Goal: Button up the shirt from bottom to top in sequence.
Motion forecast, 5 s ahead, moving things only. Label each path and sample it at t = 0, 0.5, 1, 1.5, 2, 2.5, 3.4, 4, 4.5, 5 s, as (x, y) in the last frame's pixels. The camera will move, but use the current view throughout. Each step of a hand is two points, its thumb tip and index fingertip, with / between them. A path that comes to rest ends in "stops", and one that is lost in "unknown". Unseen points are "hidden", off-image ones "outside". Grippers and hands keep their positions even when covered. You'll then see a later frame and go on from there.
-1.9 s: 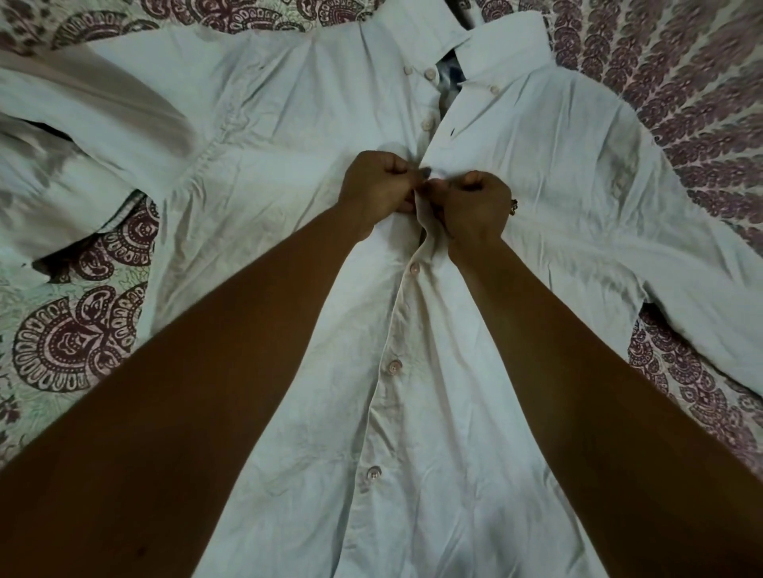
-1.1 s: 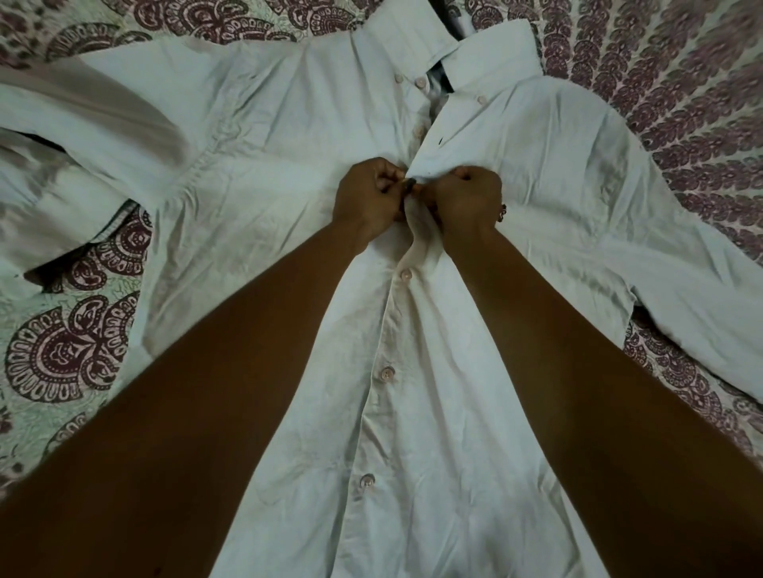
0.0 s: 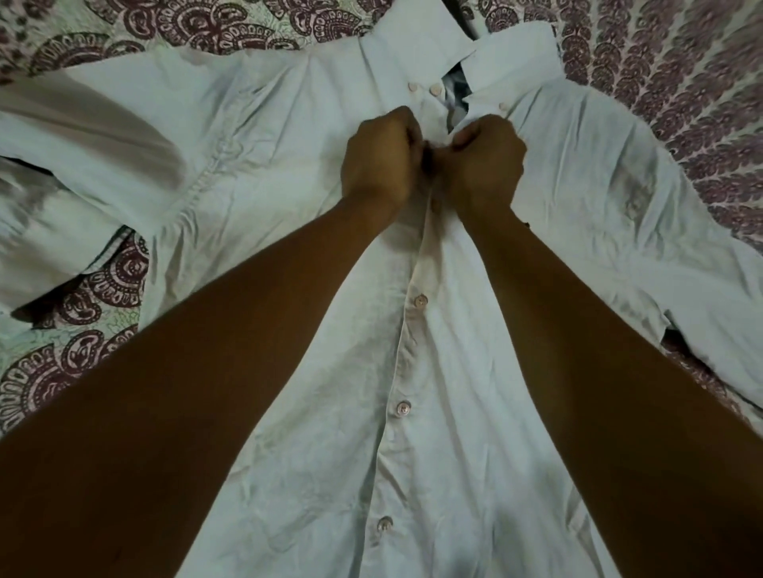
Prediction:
left hand: (416, 133)/(414, 131) (435, 129)/(436, 124) (454, 148)/(453, 147) (452, 148)/(455, 144) (453, 153)/(455, 150) (463, 131)/(451, 155) (425, 155)/(439, 147) (436, 138)/(429, 136) (440, 94)/(446, 84) (435, 80)/(433, 73)
right hand: (432, 148)/(450, 147) (460, 160)/(483, 148) (460, 171)/(480, 149) (455, 160)/(473, 153) (460, 165)/(479, 166) (447, 165)/(479, 163) (450, 165)/(469, 159) (448, 164)/(459, 165) (466, 98)/(483, 98) (487, 109)/(501, 104)

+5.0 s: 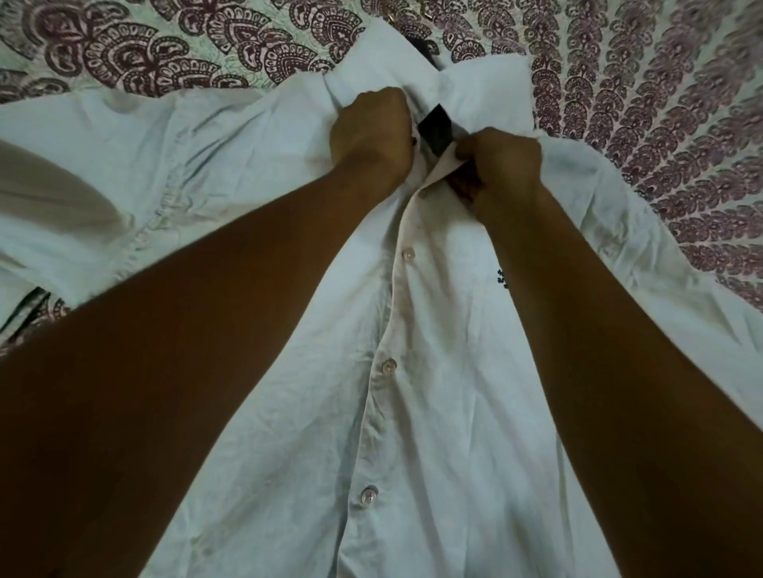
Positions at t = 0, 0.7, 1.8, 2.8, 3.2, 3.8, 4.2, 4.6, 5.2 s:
left hand: (398, 117)/(397, 109) (404, 140)/(424, 125) (412, 138)/(420, 128) (412, 141)/(416, 132) (415, 140)/(418, 133) (414, 141)/(414, 136) (415, 136)/(420, 134) (415, 129)/(412, 132) (416, 140)/(421, 132)
right hand: (456, 148)/(469, 144) (455, 141)/(460, 133) (444, 148)/(430, 129) (437, 152)/(427, 137) (435, 147)/(424, 132) (437, 150)/(430, 134) (419, 144)/(420, 143) (397, 154)/(423, 145) (434, 138)/(428, 134)

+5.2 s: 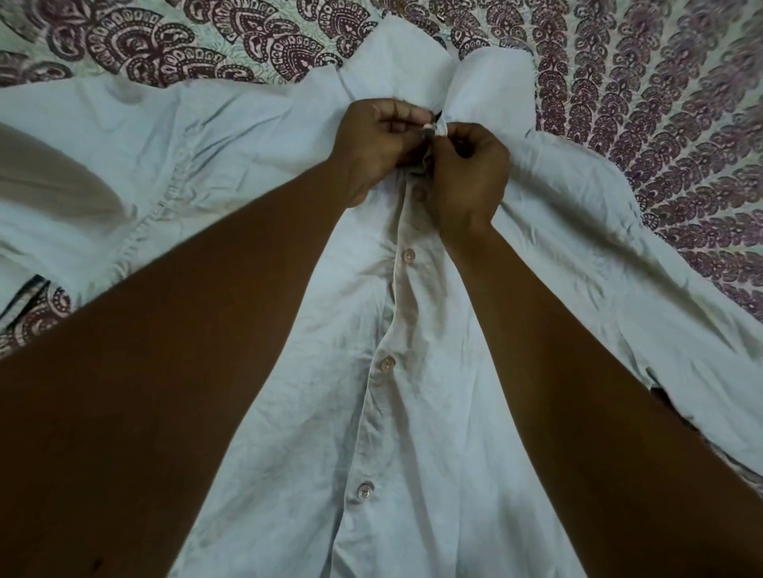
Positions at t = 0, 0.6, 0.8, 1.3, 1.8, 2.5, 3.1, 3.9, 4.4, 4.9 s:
left hand: (421, 137)/(426, 130) (419, 143)/(428, 130) (421, 142)/(421, 129) (423, 144)/(425, 132) (420, 138)/(426, 130) (424, 143)/(425, 133) (423, 142)/(429, 133) (432, 121)/(429, 138) (421, 152)/(412, 150) (414, 148)/(413, 143)
right hand: (439, 136)/(433, 132) (439, 143)/(441, 143) (439, 147)/(444, 143) (443, 155)/(437, 146) (445, 166)/(425, 150) (425, 127)/(437, 143) (438, 154)/(438, 148) (419, 147)/(429, 146) (406, 170)/(417, 164) (413, 162)/(424, 159)

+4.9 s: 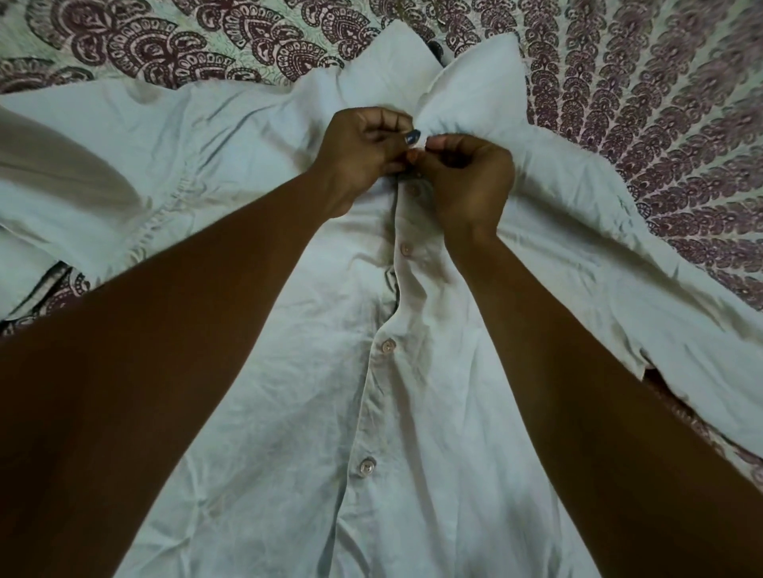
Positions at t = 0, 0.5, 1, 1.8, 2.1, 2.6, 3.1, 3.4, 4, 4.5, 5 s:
left hand: (412, 141)/(411, 136) (416, 154)/(416, 142) (415, 155)/(412, 145) (425, 143)/(413, 151) (418, 137)/(406, 142) (418, 136)/(411, 142) (406, 139)/(381, 121) (403, 137)/(373, 123) (377, 103)/(388, 98) (434, 87)/(413, 89) (427, 67)/(416, 56)
right hand: (411, 154)/(422, 152) (429, 155)/(427, 162) (428, 169)/(420, 166) (416, 143)/(424, 164) (413, 145)/(433, 170) (416, 144)/(431, 168) (415, 145)/(429, 165) (407, 144)/(409, 152) (440, 136)/(439, 133) (451, 131)/(466, 100) (372, 191)/(408, 152)

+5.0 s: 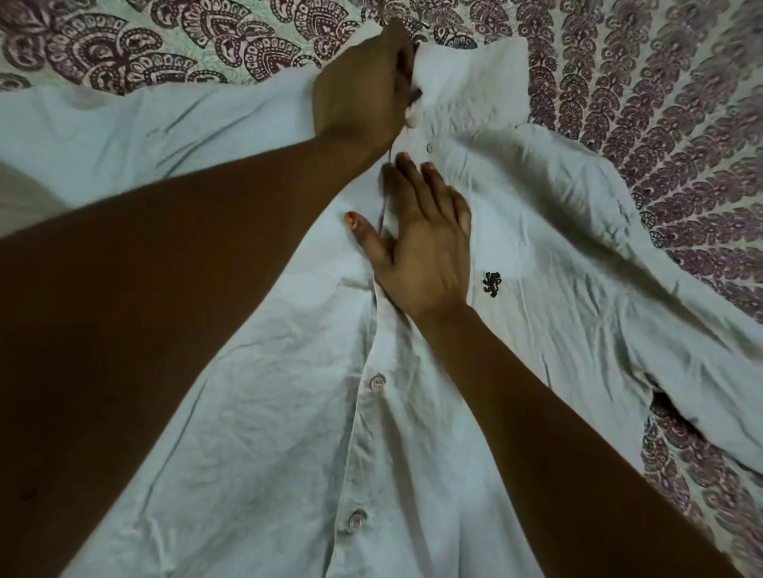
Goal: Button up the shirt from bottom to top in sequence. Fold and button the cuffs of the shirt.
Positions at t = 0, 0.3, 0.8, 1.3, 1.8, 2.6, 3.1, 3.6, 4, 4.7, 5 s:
white long-sleeved shirt: (372, 427) (361, 427) (361, 427) (361, 427) (361, 427) (285, 509) (273, 503) (285, 506) (299, 511) (360, 435) (409, 388)
left hand: (412, 68)/(400, 55) (400, 133)/(415, 118) (404, 180)/(423, 129) (737, 485)/outside (759, 488)/(756, 426) (657, 384)/(664, 357) (647, 381)/(639, 354) (647, 371)/(654, 347) (668, 359)/(692, 340) (653, 372)/(663, 353) (743, 420)/outside
right hand: (354, 209)/(394, 163) (344, 216)/(411, 165) (369, 287)/(427, 204) (662, 527)/(746, 420) outside/(762, 482) (714, 228)/(688, 242) (626, 255)/(619, 253) (659, 244)/(675, 269) (725, 165)/(707, 204) outside outside

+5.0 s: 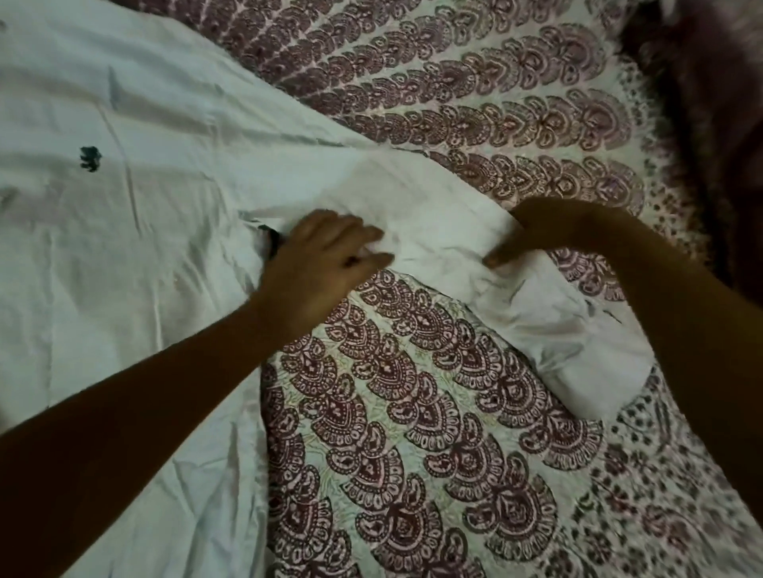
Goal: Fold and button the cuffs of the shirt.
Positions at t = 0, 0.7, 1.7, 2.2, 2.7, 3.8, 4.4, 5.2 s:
white long-sleeved shirt: (78, 292) (159, 284) (14, 388) (23, 387) (25, 406) (100, 369) (225, 327) (247, 288)
left hand: (355, 259)/(380, 244) (346, 277)/(335, 268) (449, 316)/(419, 307) (329, 242)/(317, 255) (357, 248)/(329, 235) (452, 290)/(429, 298) (552, 372)/(560, 422) (518, 326)/(502, 304)
right hand: (475, 267)/(486, 257) (572, 350)/(569, 319) (579, 319)/(586, 316) (372, 179)/(374, 188) (322, 123)/(337, 126) (534, 309)/(540, 308) (591, 317)/(592, 312) (615, 317)/(609, 299)

